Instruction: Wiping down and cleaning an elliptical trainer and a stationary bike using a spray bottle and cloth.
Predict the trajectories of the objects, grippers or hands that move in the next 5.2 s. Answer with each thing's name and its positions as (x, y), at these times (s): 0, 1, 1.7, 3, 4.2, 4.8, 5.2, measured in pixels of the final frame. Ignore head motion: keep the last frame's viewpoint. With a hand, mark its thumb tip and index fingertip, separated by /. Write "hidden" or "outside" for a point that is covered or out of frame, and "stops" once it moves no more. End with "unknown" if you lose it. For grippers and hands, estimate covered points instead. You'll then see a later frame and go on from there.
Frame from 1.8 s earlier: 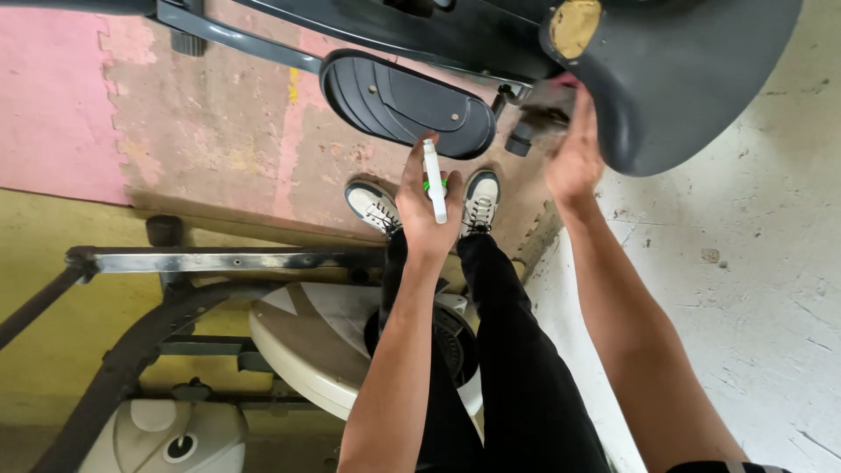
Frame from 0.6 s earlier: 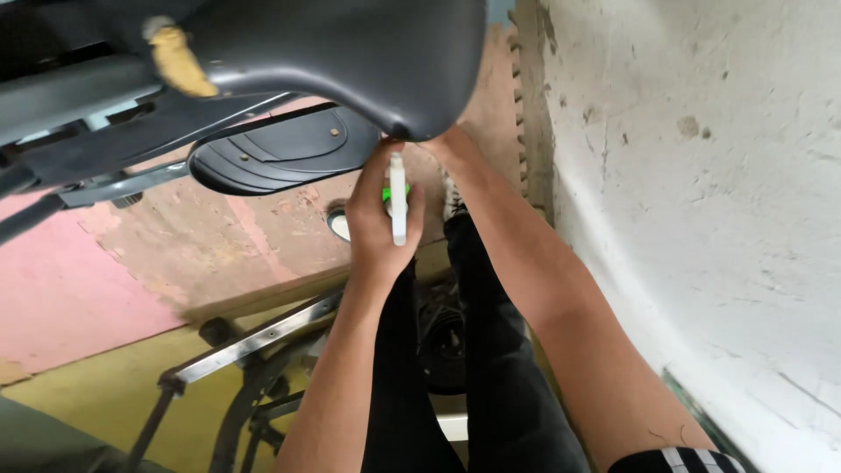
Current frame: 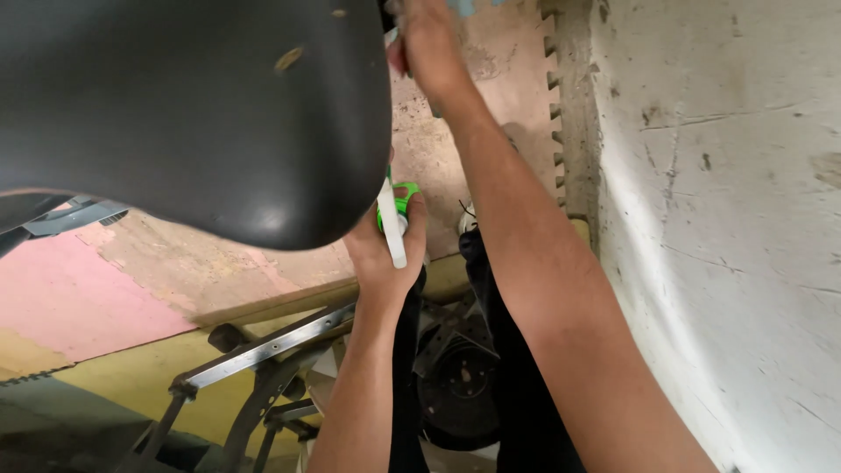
green spray bottle with white trigger head: (394, 218) (356, 227) (415, 217) hidden (214, 376) (120, 373) (26, 295)
red and gray cleaning cloth: (397, 50) hidden hidden hidden (259, 135) (222, 180) (215, 173)
left hand: (418, 195)/(406, 184) (365, 183)/(334, 164) (423, 171)/(423, 168) (426, 185)/(412, 164) (228, 354)/(161, 316) (127, 363)/(25, 302) (98, 311)/(48, 223)
right hand: outside (407, 21)/(388, 21) outside (480, 72)/(478, 47) (281, 133)/(250, 113) (292, 145)/(254, 140) (261, 123)/(227, 140)

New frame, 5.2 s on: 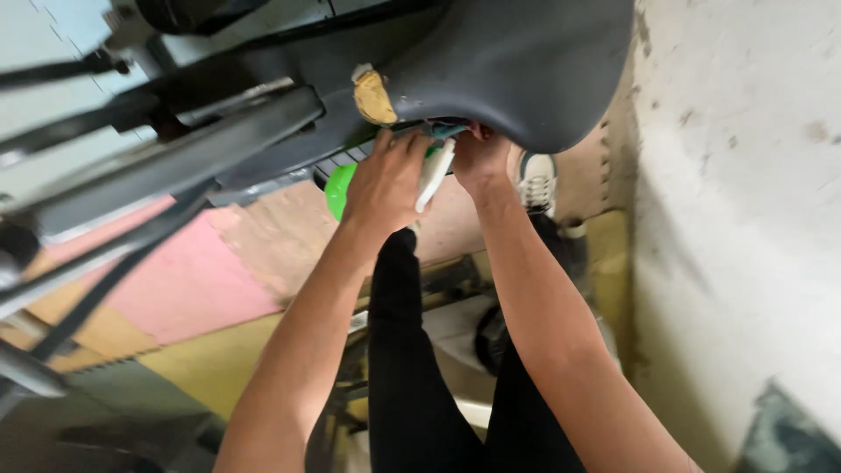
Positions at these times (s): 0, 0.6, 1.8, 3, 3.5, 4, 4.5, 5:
green spray bottle with white trigger head: (394, 181) (399, 170) (399, 175) (412, 165) (418, 167) (417, 164) (422, 180) (357, 225)
red and gray cleaning cloth: (460, 130) (451, 130) (440, 105) hidden (437, 133) (465, 150) (489, 165) (423, 230)
left hand: (420, 196)/(428, 138) (410, 175)/(427, 138) (405, 172)/(439, 160) (410, 172)/(442, 154) (417, 173)/(447, 154) (414, 172)/(445, 146) (413, 203)/(452, 168) (373, 228)/(379, 214)
right hand: (497, 100)/(476, 109) (473, 119)/(457, 119) (420, 119)/(415, 105) (464, 88)/(465, 80) (465, 116)/(449, 117) (469, 118)/(473, 114) (498, 167)/(486, 169) (432, 234)/(429, 236)

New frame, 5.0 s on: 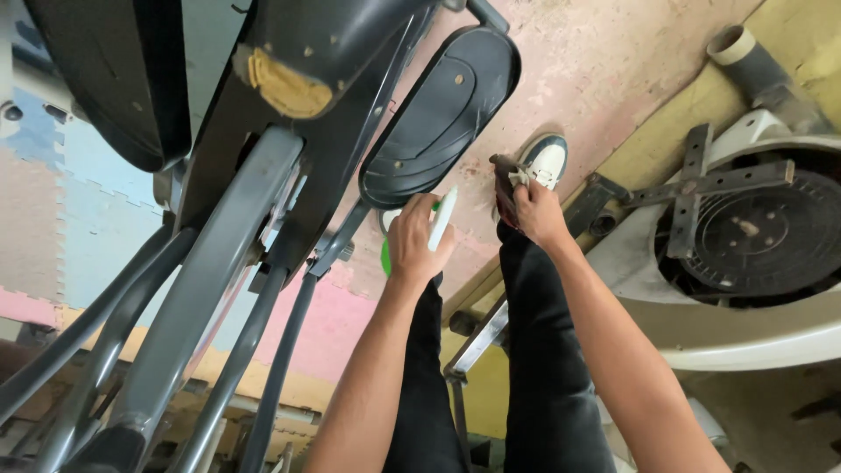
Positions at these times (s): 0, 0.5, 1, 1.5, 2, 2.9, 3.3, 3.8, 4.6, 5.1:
green spray bottle with white trigger head: (423, 230) (434, 286) (438, 217) (448, 200) (442, 202) (434, 202) (428, 207) (405, 215) (408, 218) (416, 213)
red and gray cleaning cloth: (509, 184) (490, 100) (455, 132) (482, 78) (468, 72) (451, 107) (449, 103) (449, 96) (438, 123) (447, 137)
left hand: (442, 222)/(439, 203) (440, 275)/(431, 241) (442, 215)/(436, 178) (451, 192)/(444, 157) (443, 197)/(439, 161) (436, 195)/(428, 162) (431, 200)/(420, 167) (414, 204)/(400, 176) (415, 210)/(401, 183) (424, 209)/(409, 176)
right hand: (521, 182)/(520, 186) (499, 137)/(505, 101) (451, 161)/(465, 125) (450, 90)/(469, 49) (462, 96)/(474, 48) (432, 128)/(428, 88) (433, 121)/(432, 81) (439, 117)/(436, 78) (439, 137)/(453, 106) (462, 149)/(453, 121)

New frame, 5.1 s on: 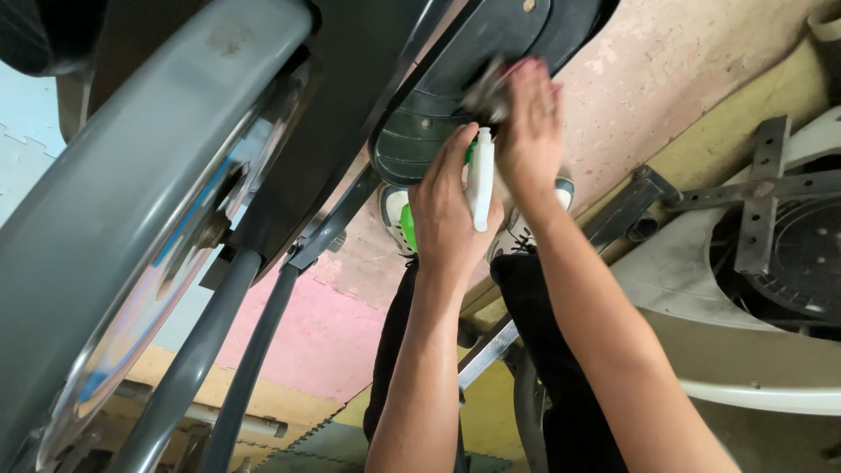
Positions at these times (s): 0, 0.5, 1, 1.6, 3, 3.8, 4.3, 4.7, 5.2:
green spray bottle with white trigger head: (473, 184) (479, 187) (439, 203) (385, 216) (395, 220) (360, 228) (364, 235) (364, 239) (372, 232)
red and gray cleaning cloth: (506, 88) (521, 86) (509, 92) (467, 140) (452, 116) (433, 140) (462, 156) (448, 152) (423, 160)
left hand: (485, 180)/(471, 125) (492, 176)/(482, 132) (446, 198)/(433, 150) (395, 214)/(371, 168) (404, 213)/(378, 171) (376, 227)/(345, 188) (373, 233)/(343, 192) (376, 235)/(351, 197) (384, 231)/(357, 189)
right hand: (522, 108)/(522, 63) (531, 111)/(545, 66) (522, 118)/(532, 71) (485, 155)/(460, 126) (431, 151)/(413, 121) (404, 179)/(388, 143) (445, 184)/(429, 165) (446, 182)/(426, 175) (424, 195)/(400, 184)

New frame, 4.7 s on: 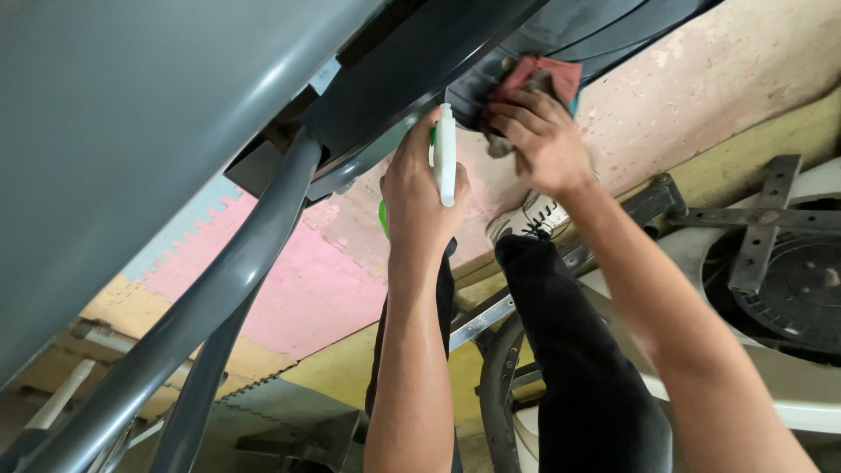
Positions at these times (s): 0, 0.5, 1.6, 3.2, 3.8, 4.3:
green spray bottle with white trigger head: (440, 162) (452, 155) (579, 142) (525, 170) (432, 243) (502, 262)
red and gray cleaning cloth: (536, 92) (509, 93) (643, 75) hidden (508, 66) (611, 41)
left hand: (454, 160)/(440, 108) (464, 158)/(451, 100) (604, 136)/(617, 74) (536, 171)/(532, 114) (439, 242)/(419, 198) (513, 234)/(506, 162)
right hand: (522, 126)/(503, 112) (496, 135)/(474, 115) (602, 103)/(618, 80) outside (484, 100)/(457, 81) (724, 43)/(632, 40)

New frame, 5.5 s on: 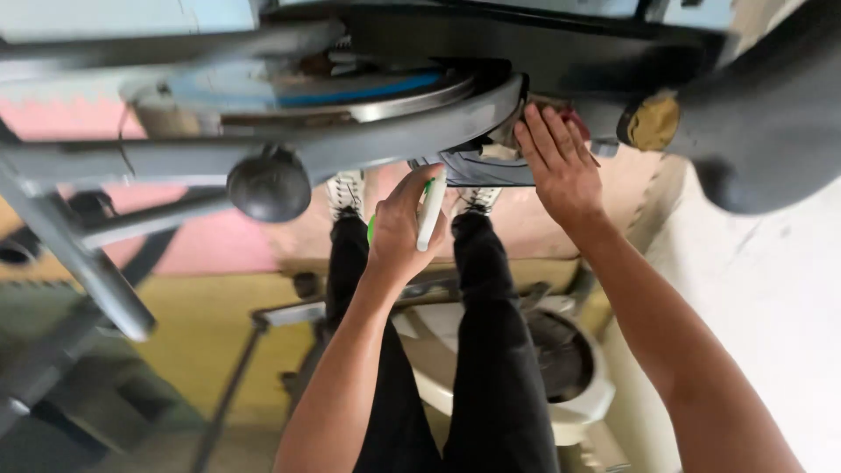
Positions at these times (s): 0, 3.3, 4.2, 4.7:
green spray bottle with white trigger head: (420, 215) (417, 275) (425, 272) (429, 271)
red and gray cleaning cloth: (552, 125) hidden (430, 134) (408, 133)
left hand: (439, 206)/(437, 165) (425, 269)/(385, 261) (429, 263)/(394, 254) (433, 263)/(397, 255)

